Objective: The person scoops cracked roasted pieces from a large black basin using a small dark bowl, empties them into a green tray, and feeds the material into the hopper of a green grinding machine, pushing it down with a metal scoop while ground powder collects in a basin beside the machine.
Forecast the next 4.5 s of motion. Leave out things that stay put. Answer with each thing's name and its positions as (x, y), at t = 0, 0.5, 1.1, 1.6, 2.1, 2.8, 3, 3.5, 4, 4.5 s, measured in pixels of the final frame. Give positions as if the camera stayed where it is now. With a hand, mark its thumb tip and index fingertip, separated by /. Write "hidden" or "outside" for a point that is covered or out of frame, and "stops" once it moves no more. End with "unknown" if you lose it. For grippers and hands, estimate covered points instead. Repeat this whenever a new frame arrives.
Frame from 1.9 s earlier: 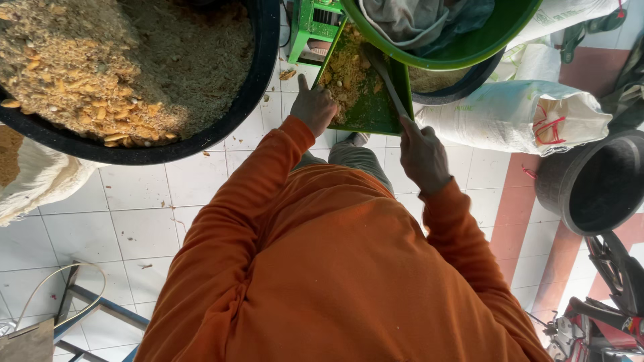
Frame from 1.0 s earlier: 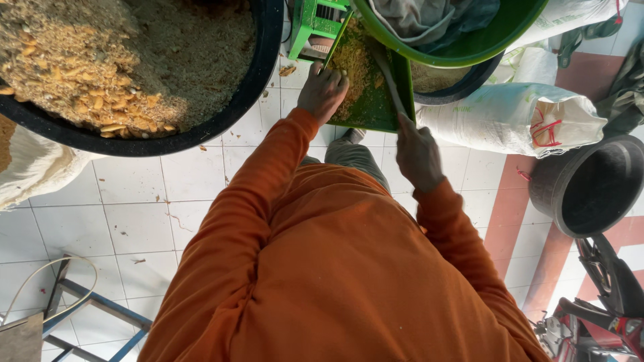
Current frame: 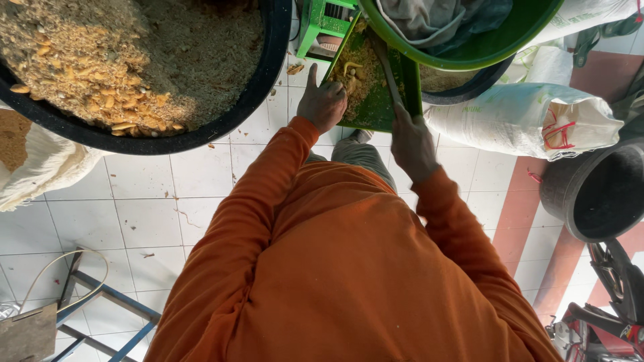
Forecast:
long-handled flat spatula: (389, 76) (376, 82) (381, 72) (398, 81) (388, 90) (378, 98) (380, 108) (377, 78) (384, 83) (387, 74)
left hand: (349, 92)/(341, 96) (350, 95)/(337, 101) (350, 96)/(339, 98) (350, 96)/(338, 101) (351, 96)/(339, 101) (358, 135)/(326, 124) (360, 132)/(323, 133) (353, 126)/(331, 98) (360, 130)/(340, 93) (358, 133)/(343, 94)
right hand: (395, 119)/(398, 100) (385, 125)/(386, 107) (381, 107)/(386, 86) (394, 112)/(400, 90) (399, 134)/(400, 117) (397, 144)/(396, 128) (399, 148)/(397, 132) (384, 122)/(386, 106) (385, 118)/(387, 103) (386, 110)/(390, 92)

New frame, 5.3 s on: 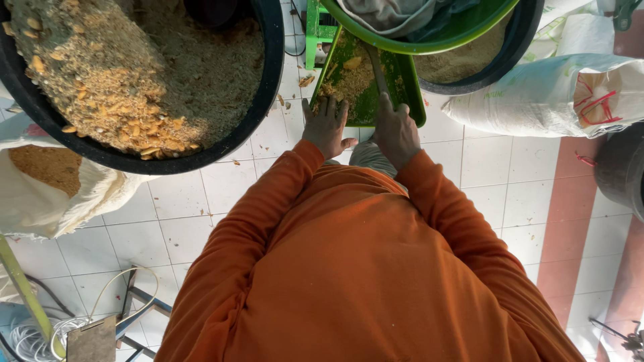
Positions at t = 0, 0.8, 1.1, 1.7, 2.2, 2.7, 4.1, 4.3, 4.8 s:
long-handled flat spatula: (379, 74) (397, 77) (411, 116) (370, 139) (398, 93) (396, 76) (390, 91) (392, 101) (430, 145)
left hand: (359, 141)/(347, 97) (367, 139)/(346, 99) (360, 137)/(338, 106) (342, 133)/(330, 126) (358, 137)/(343, 112) (347, 139)/(331, 109) (341, 117)/(352, 120) (351, 79)/(362, 64) (389, 81)/(385, 71)
right hand: (382, 117)/(387, 95) (398, 105)/(401, 84) (436, 164)/(436, 149) (411, 175)/(405, 161) (412, 132)/(413, 113) (400, 112)/(403, 91) (388, 124)/(393, 106) (398, 147)/(400, 130) (441, 207)/(448, 190)

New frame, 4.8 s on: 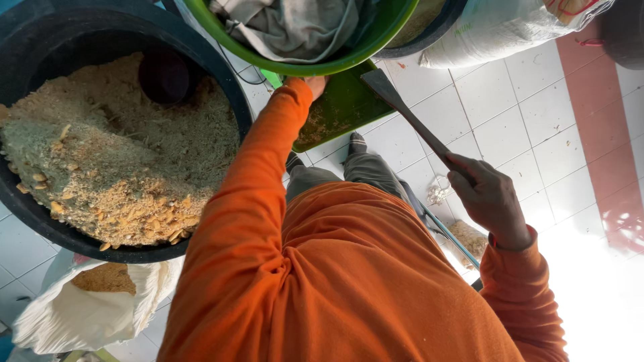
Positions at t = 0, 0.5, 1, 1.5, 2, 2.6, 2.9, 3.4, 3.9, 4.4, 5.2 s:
long-handled flat spatula: (415, 121) (402, 113) (342, 115) (347, 81) (363, 75) (355, 75) (345, 70) (334, 81) (350, 79) (360, 85) (367, 76)
left hand: (352, 73)/(345, 64) (324, 68)/(332, 49) (302, 127)/(300, 106) (324, 121)/(315, 99) (322, 114)/(315, 93) (325, 115)/(321, 94) (323, 116)/(319, 100) (320, 117)/(317, 100) (323, 115)/(320, 97) (325, 110)/(319, 86) (313, 103)/(295, 80)
right hand: (451, 175)/(450, 155) (437, 155)/(434, 136) (378, 126)/(370, 119) (368, 106)/(366, 92) (386, 103)/(385, 90) (373, 105)/(372, 90) (357, 94)/(355, 75) (349, 105)/(348, 87) (373, 107)/(368, 89) (396, 119)/(393, 101) (406, 111)/(402, 93)

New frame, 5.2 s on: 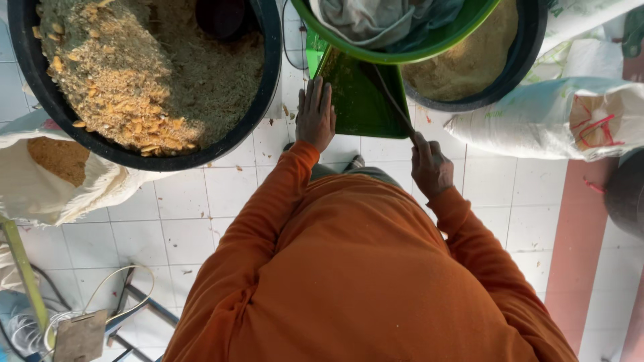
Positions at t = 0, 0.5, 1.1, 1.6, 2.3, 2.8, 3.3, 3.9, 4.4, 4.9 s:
long-handled flat spatula: (394, 104) (396, 80) (384, 52) (384, 52) (384, 52) (384, 52) (384, 52) hidden hidden hidden
small dark bowl: (221, 14) (221, 14) (221, 14) (227, 16) (214, 26) (205, 55) (220, 12) outside (223, 55) outside
left hand: (337, 100)/(332, 71) (334, 100)/(326, 71) (290, 111)/(276, 89) (258, 130)/(246, 111) (206, 94)/(185, 79) (275, 130)/(259, 122) (278, 129)/(261, 121) (277, 126)/(257, 115) stops
right hand: (413, 151)/(417, 133) (429, 99)/(431, 93) (356, 100)/(357, 92) (228, 6)/outside (228, 43)/(211, 3) (224, 83)/(187, 55) (236, 46)/(201, 11) outside (238, 76)/(204, 56) (179, 3)/outside

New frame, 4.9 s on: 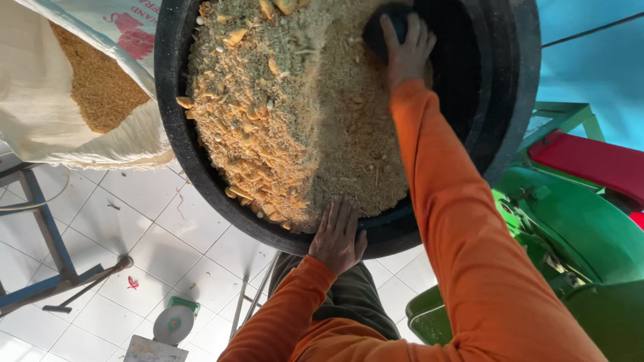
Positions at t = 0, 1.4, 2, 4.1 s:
small dark bowl: (389, 30) (417, 157) (409, 149) (415, 126)
left hand: (363, 230)/(353, 203) (374, 228)/(368, 200) (371, 233)/(364, 205) (370, 236)/(361, 210)
right hand: (387, 43)/outside (397, 145)/(430, 124) (393, 120)/(420, 93) outside

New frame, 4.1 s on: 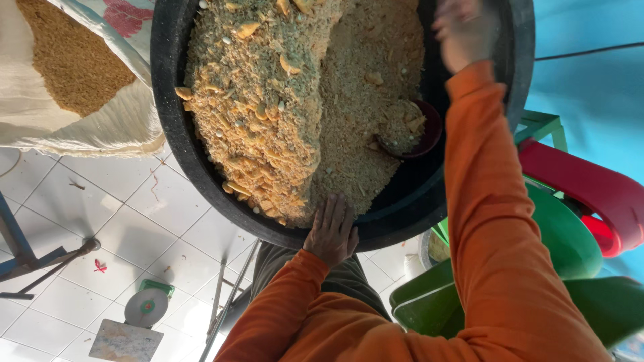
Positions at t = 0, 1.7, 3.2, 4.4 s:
small dark bowl: (410, 128) hidden (411, 199) (451, 313)
left hand: (357, 229)/(349, 204) (350, 230)/(342, 206) (410, 198)/(416, 147) (451, 277)/(459, 252)

